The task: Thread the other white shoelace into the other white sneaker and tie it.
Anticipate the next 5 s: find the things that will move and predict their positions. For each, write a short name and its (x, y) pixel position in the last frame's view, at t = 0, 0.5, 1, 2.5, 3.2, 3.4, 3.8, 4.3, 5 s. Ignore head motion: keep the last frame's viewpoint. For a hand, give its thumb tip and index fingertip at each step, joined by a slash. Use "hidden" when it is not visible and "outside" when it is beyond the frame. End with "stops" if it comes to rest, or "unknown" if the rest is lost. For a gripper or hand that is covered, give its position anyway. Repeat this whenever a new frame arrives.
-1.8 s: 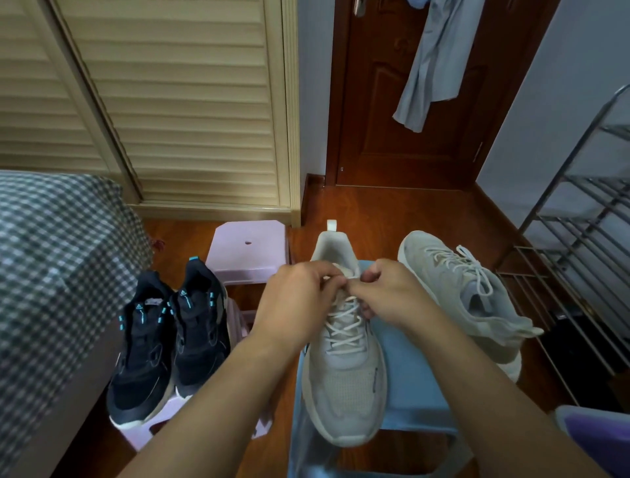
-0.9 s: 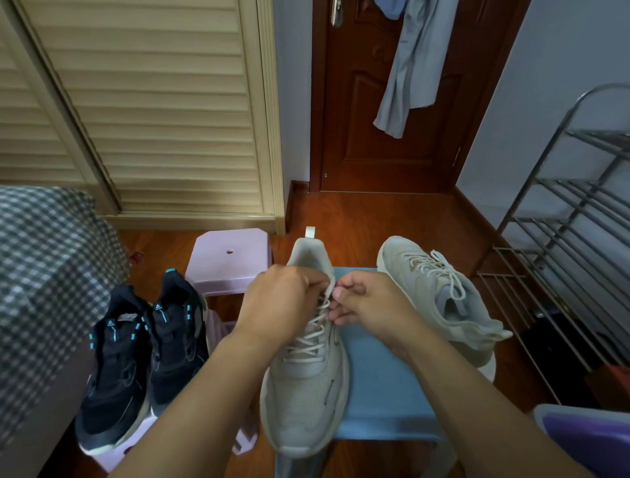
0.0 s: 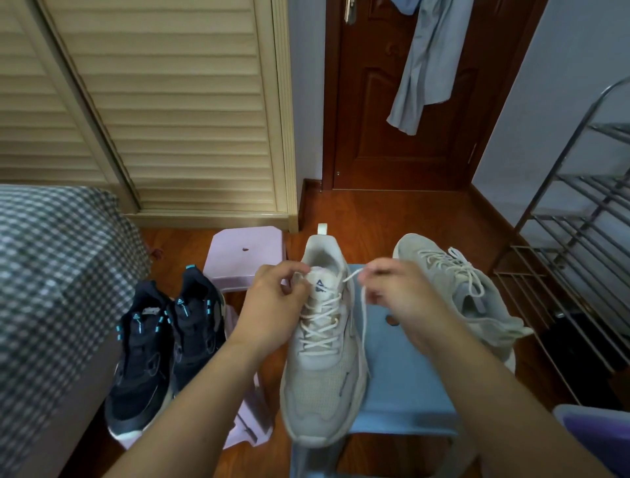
white sneaker: (323, 350) (327, 347) (336, 351) (346, 344) stops
white shoelace: (324, 313) (328, 315) (336, 318) (346, 313) (345, 316) (346, 318) (341, 316) (348, 311) (346, 306)
left hand: (305, 274)/(312, 268) (300, 279)/(305, 287) (292, 281)/(302, 287) (336, 304)/(323, 297) (335, 319)/(333, 299) (308, 313)/(308, 330) (340, 256)/(348, 264) (341, 237)/(351, 260) (335, 248)/(347, 262)
right hand: (365, 271)/(361, 281) (356, 285)/(352, 277) (353, 290)/(353, 276) (357, 308)/(366, 315) (359, 319)/(364, 321) (378, 296)/(387, 316) (329, 278)/(310, 270) (388, 206)/(402, 192) (365, 263)/(369, 256)

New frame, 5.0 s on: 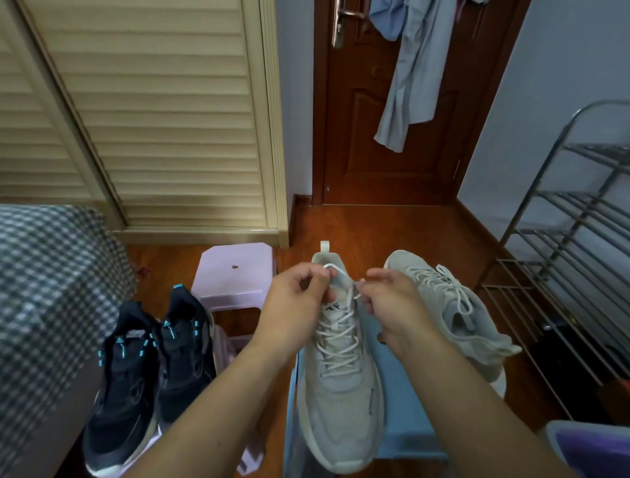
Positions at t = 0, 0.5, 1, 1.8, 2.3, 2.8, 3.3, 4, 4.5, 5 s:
left hand: (325, 268)/(337, 281) (344, 264)/(341, 300) (332, 296)/(347, 287) (337, 272)/(321, 279) (279, 293)/(284, 300) (299, 293)/(309, 294) (338, 269)/(339, 279) (340, 276)/(350, 293) (333, 279)/(342, 287) (317, 282)/(317, 279)
right hand: (355, 281)/(359, 273) (345, 256)/(334, 234) (352, 268)/(336, 263) (347, 246)/(334, 239) (394, 280)/(380, 281) (371, 280)/(361, 277) (377, 296)/(372, 289) (344, 301)/(339, 302) (361, 301)/(344, 302) (332, 286)/(325, 294)

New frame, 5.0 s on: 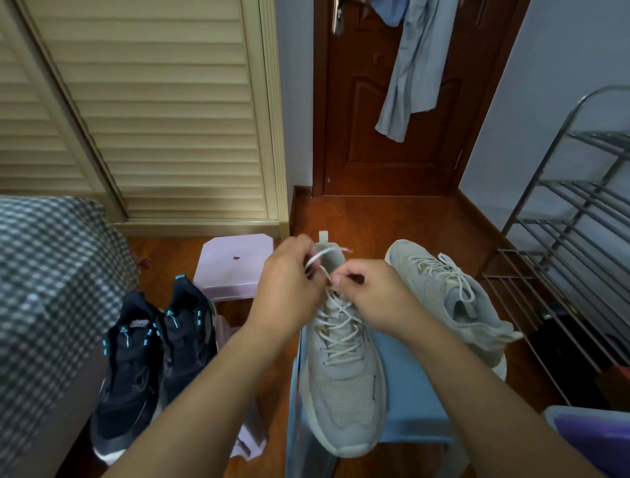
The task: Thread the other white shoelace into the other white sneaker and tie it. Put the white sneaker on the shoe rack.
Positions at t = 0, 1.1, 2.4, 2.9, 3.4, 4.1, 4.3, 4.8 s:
white sneaker: (342, 359) (342, 359) (342, 359) (307, 331) (340, 334) (376, 333) (373, 334) (575, 179)
white sneaker: (453, 301) (453, 301) (453, 301) (453, 301) (440, 312) (443, 322) (444, 322) outside
white shoelace: (337, 317) (333, 317) (331, 316) (308, 293) (338, 292) (379, 298) (366, 299) (590, 140)
left hand: (318, 271)/(319, 268) (331, 256)/(335, 282) (308, 292)/(302, 298) (277, 324)/(297, 266) (325, 281)/(319, 270) (433, 392)/(407, 347) (424, 413)/(406, 357) (544, 228)/(567, 210)
right hand: (334, 275)/(327, 284) (328, 260)/(319, 251) (358, 267)/(341, 263) (326, 317)/(340, 314) (460, 263)/(453, 256) (475, 362)/(472, 336) (466, 367)/(472, 326) outside

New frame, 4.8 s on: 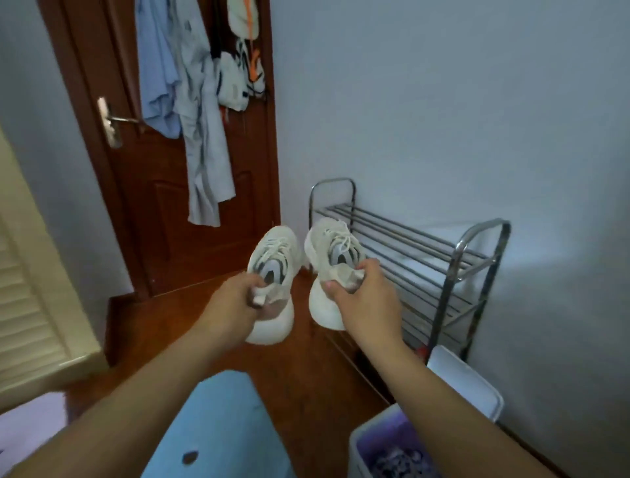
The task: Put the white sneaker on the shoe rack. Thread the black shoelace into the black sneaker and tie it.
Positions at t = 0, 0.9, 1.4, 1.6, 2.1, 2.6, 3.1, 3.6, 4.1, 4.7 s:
white sneaker: (273, 279) (376, 213) (396, 212) (402, 216) (409, 214) hidden hidden hidden hidden (372, 265)
white sneaker: (333, 266) (443, 229) (430, 232) (431, 232) (441, 230) hidden hidden hidden hidden hidden
white shoelace: (274, 251) (383, 198) (408, 199) (413, 202) (421, 199) hidden hidden hidden hidden hidden
black sneaker: outside outside outside outside outside outside outside outside outside (192, 476)
left hand: (271, 314)/(276, 300) (359, 220)/(367, 214) (381, 215)/(389, 210) (387, 221)/(395, 214) (387, 235)/(390, 197) (166, 399)/(186, 393) outside outside outside outside/(146, 452)
right hand: (325, 282)/(353, 271) (418, 224)/(449, 218) (434, 223)/(439, 222) (438, 220)/(449, 226) (433, 221)/(443, 216) (202, 329)/(194, 325) outside outside outside (170, 425)/(170, 420)

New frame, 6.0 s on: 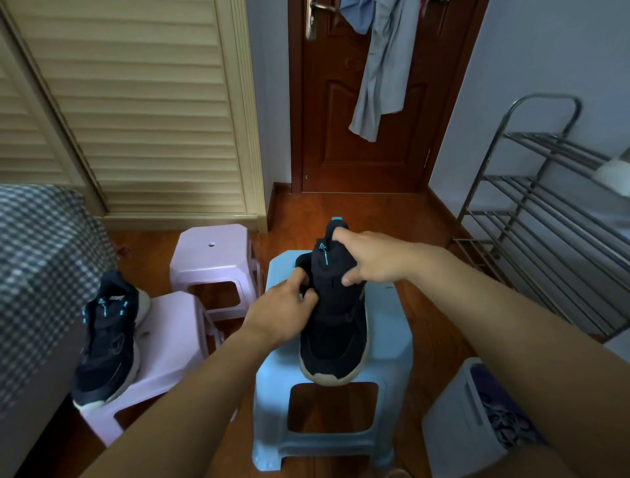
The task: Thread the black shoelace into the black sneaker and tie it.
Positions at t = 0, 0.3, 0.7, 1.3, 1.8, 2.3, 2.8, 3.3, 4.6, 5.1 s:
black shoelace: outside outside outside outside outside outside outside outside (216, 396) (288, 460)
left hand: (313, 286)/(309, 289) (344, 287)/(314, 289) (338, 298)/(321, 264) (194, 290)/(199, 271) outside outside outside outside (279, 328)/(251, 365) (280, 347)/(284, 347)
right hand: (344, 286)/(339, 255) (341, 279)/(340, 254) (350, 257)/(350, 256) (246, 245)/(237, 232) outside outside outside outside (241, 355)/(236, 355) (290, 350)/(280, 376)

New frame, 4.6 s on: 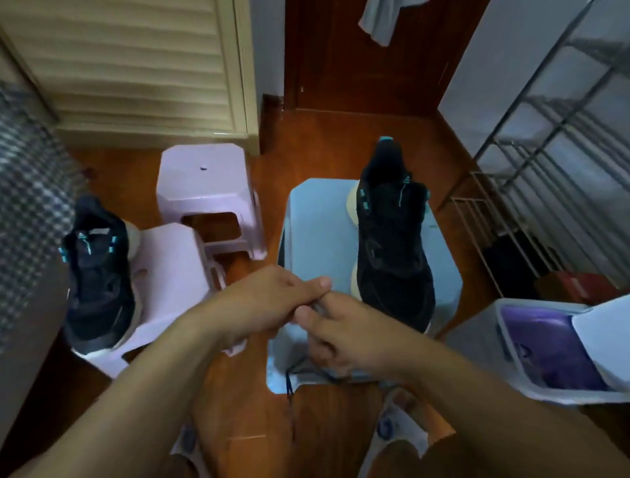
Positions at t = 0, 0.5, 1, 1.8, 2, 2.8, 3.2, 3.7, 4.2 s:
black sneaker: (392, 241) (392, 241) (392, 241) (379, 239) (365, 237) (363, 233) (364, 231) (359, 234) (357, 233)
black shoelace: (293, 370) (337, 348) (362, 303) (300, 337) (285, 306) (299, 348) (298, 349) (302, 346) (293, 346)
left hand: (336, 277)/(303, 319) (354, 303)/(357, 303) (379, 242)/(398, 264) (333, 245)/(351, 273) (301, 242)/(322, 270) (335, 255)/(341, 252) (340, 263)/(345, 266) (325, 242)/(333, 253) (327, 242)/(328, 256)
right hand: (293, 307)/(282, 307) (363, 305)/(357, 337) (401, 243)/(379, 269) (398, 268)/(391, 274) (413, 244)/(397, 259) (384, 256)/(382, 266) (380, 240)/(379, 253) (371, 236)/(377, 243) (369, 234)/(375, 242)

